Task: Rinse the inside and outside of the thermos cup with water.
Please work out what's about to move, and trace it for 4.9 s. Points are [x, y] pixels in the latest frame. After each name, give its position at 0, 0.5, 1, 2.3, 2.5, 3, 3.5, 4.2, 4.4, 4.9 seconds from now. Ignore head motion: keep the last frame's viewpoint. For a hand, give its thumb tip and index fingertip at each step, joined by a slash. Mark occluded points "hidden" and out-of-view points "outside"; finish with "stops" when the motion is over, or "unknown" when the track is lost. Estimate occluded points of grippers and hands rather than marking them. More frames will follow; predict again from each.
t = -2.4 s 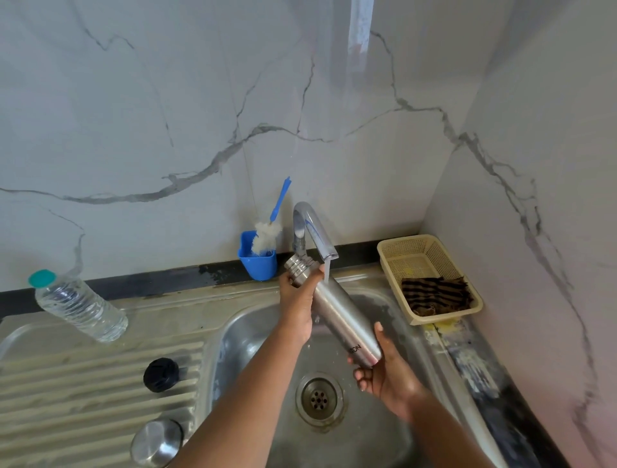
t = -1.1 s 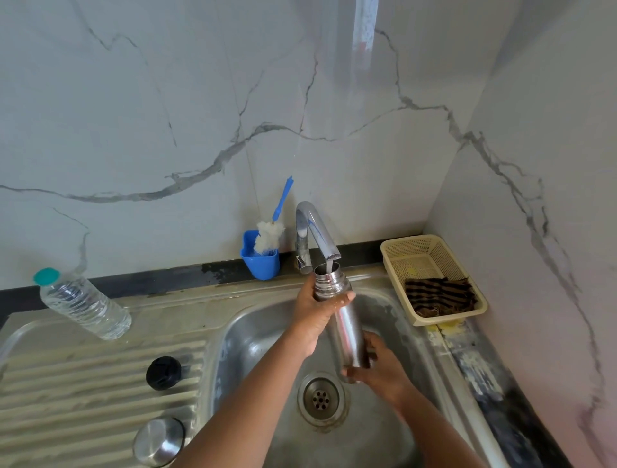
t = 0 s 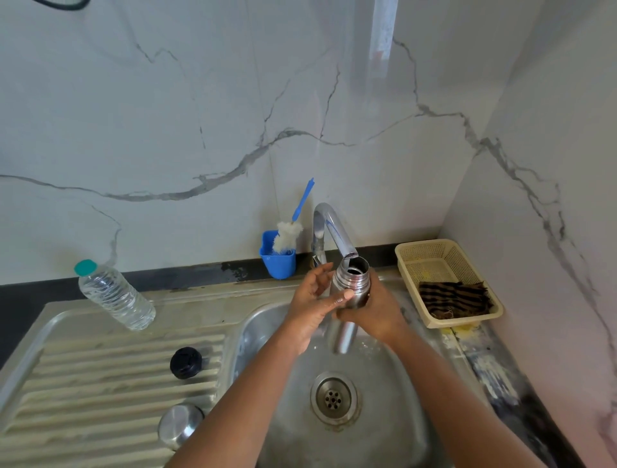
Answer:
stainless steel thermos: [348, 304] [354, 310] [335, 372] [343, 319] [357, 329] [332, 382] [329, 413] [321, 410] [315, 408] [212, 368]
left hand: [353, 299]/[336, 269] [354, 305]/[340, 272] [346, 304]/[345, 304] [324, 284]/[327, 287] [308, 282]/[321, 288] [333, 325]/[334, 337] [334, 345]/[330, 366] [334, 373]/[323, 382] [324, 373]/[315, 378] [224, 377]/[220, 331]
right hand: [334, 320]/[347, 281] [337, 318]/[352, 284] [342, 330]/[347, 342] [330, 322]/[350, 259] [340, 328]/[356, 265] [337, 341]/[375, 310] [337, 368]/[350, 387] [340, 373]/[331, 412] [333, 372]/[323, 409] [189, 344]/[240, 290]

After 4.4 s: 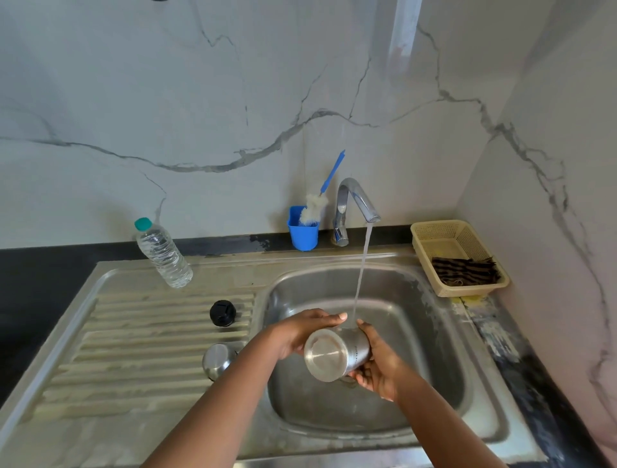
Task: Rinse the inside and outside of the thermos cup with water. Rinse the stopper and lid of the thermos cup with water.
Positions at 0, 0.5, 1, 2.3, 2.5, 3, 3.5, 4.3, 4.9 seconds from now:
stainless steel thermos: [336, 353] [255, 305] [161, 309] [151, 324] stops
black thermos stopper: [223, 313] [223, 313] [223, 313] [223, 313] [225, 312] [235, 312] [309, 285] [369, 262] [363, 264]
left hand: [348, 317]/[339, 325] [269, 305]/[263, 274] [173, 326]/[145, 294] [171, 339]/[123, 321] [207, 338]/[203, 307] [224, 331]/[221, 293] [297, 300]/[296, 261] [359, 252]/[365, 254] [370, 257]/[371, 249]
right hand: [353, 322]/[342, 356] [242, 278]/[280, 242] [141, 325]/[152, 266] [185, 323]/[176, 289] [220, 316]/[206, 298] [225, 325]/[219, 303] [304, 293]/[309, 271] [362, 269]/[366, 243] [373, 252]/[371, 251]

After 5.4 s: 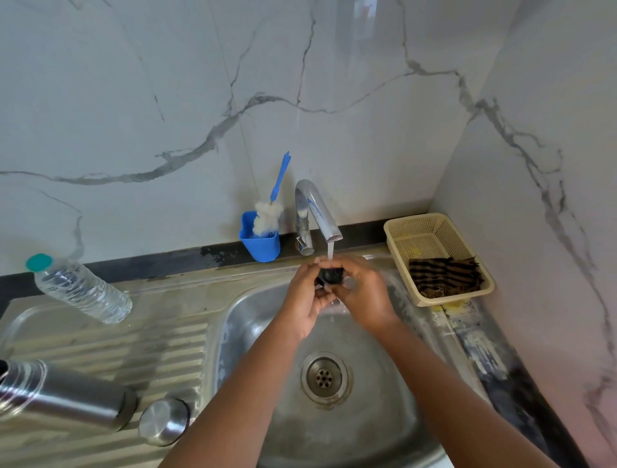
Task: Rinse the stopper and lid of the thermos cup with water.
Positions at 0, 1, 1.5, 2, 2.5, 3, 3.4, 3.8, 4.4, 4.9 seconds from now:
black thermos stopper: [331, 276] [333, 264] [337, 266] [338, 354] [285, 361] [187, 344] [172, 357] stops
steel thermos lid: [164, 422] [164, 422] [164, 422] [164, 422] [164, 422] [164, 422] [166, 415] [171, 418] [223, 351] [327, 288]
left hand: [320, 262]/[330, 262] [321, 275]/[326, 254] [327, 292]/[330, 272] [302, 353]/[305, 348] [223, 354]/[224, 343] [165, 389]/[167, 370] [184, 414]/[177, 377] [183, 433]/[179, 386] [237, 370]/[217, 335] [341, 288]/[325, 268]
right hand: [333, 287]/[322, 262] [330, 265]/[332, 246] [327, 278]/[330, 250] [326, 365]/[336, 347] [272, 359]/[279, 351] [181, 362]/[178, 335] [173, 371]/[164, 347] [194, 357]/[189, 342] [243, 362]/[244, 349] [343, 299]/[336, 294]

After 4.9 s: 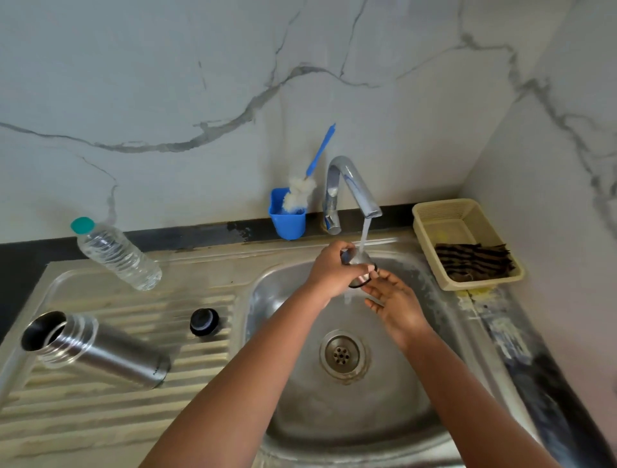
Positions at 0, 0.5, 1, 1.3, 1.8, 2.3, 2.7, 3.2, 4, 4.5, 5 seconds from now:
steel thermos lid: [358, 266] [362, 255] [358, 249] [364, 254] [362, 252] [358, 255] [361, 253] [348, 255] [364, 253] [373, 239] [359, 257]
left hand: [372, 267]/[355, 246] [355, 237]/[366, 248] [341, 233]/[364, 251] [358, 239]/[366, 251] [350, 249]/[368, 260] [365, 239]/[358, 259] [371, 279]/[356, 242] [366, 273]/[350, 244] [378, 265]/[362, 239] [357, 245]/[340, 232] [339, 253]/[342, 252]
right hand: [373, 277]/[367, 272] [363, 266]/[361, 263] [351, 255]/[349, 255] [372, 267]/[363, 257] [355, 263]/[365, 235] [368, 240]/[358, 247] [373, 249]/[363, 241] [355, 248]/[348, 244] [371, 271]/[374, 255] [353, 259]/[374, 232] [348, 266]/[358, 248]

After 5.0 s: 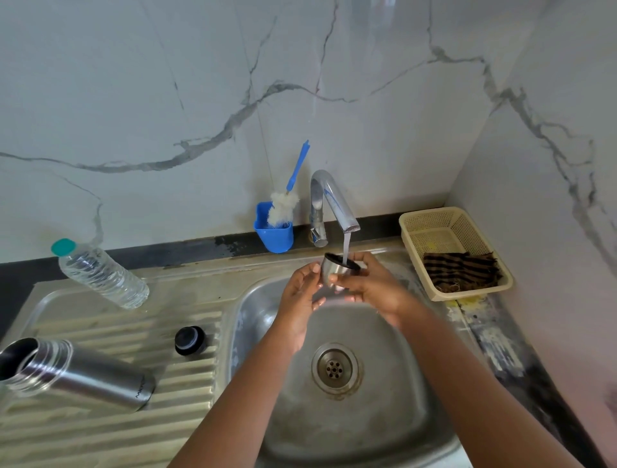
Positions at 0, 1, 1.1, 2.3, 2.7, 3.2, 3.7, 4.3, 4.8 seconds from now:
steel thermos lid: [339, 271] [325, 299] [326, 298] [289, 347] [243, 369] [183, 408] [182, 411] stops
brown and black checked cloth: [462, 271] [462, 271] [462, 271] [462, 271] [462, 271] [462, 271] [462, 271] [462, 271] [449, 273]
left hand: [321, 268]/[325, 266] [341, 307]/[319, 292] [343, 305]/[321, 290] [296, 366]/[282, 329] [256, 386]/[235, 344] [195, 423]/[177, 387] [220, 402]/[211, 376] [382, 343]/[384, 315] [451, 329]/[439, 279]
right hand: [329, 280]/[341, 261] [358, 251]/[351, 255] [337, 241]/[337, 239] [329, 355]/[306, 319] [271, 382]/[257, 339] [220, 408]/[195, 379] [247, 398]/[229, 371] [414, 298]/[405, 276] [459, 269]/[452, 249]

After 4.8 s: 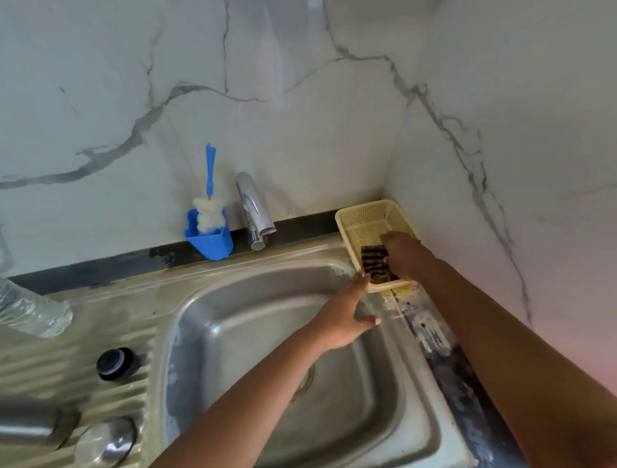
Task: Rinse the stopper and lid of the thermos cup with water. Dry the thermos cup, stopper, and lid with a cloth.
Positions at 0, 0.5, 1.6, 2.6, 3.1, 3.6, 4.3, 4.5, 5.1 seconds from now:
stainless steel thermos: [19, 425] [19, 425] [19, 425] [19, 425] [19, 425] outside [37, 341] [124, 334] [258, 327]
brown and black checked cloth: [384, 263] [383, 264] [331, 350] [298, 389] [267, 386] [234, 407] [261, 397] [269, 380] [194, 372]
left hand: [379, 318]/[368, 270] [388, 331]/[376, 279] [305, 343]/[301, 336] [278, 381]/[279, 334] [43, 391]/[34, 348] outside outside [51, 364]/[8, 346] [175, 345]/[195, 351]
right hand: [391, 259]/[386, 240] [383, 256]/[383, 243] [321, 337]/[321, 321] [293, 400]/[288, 375] [265, 381]/[265, 373] [229, 398]/[233, 391] [254, 390]/[259, 381] [272, 373]/[272, 351] [222, 410]/[183, 381]

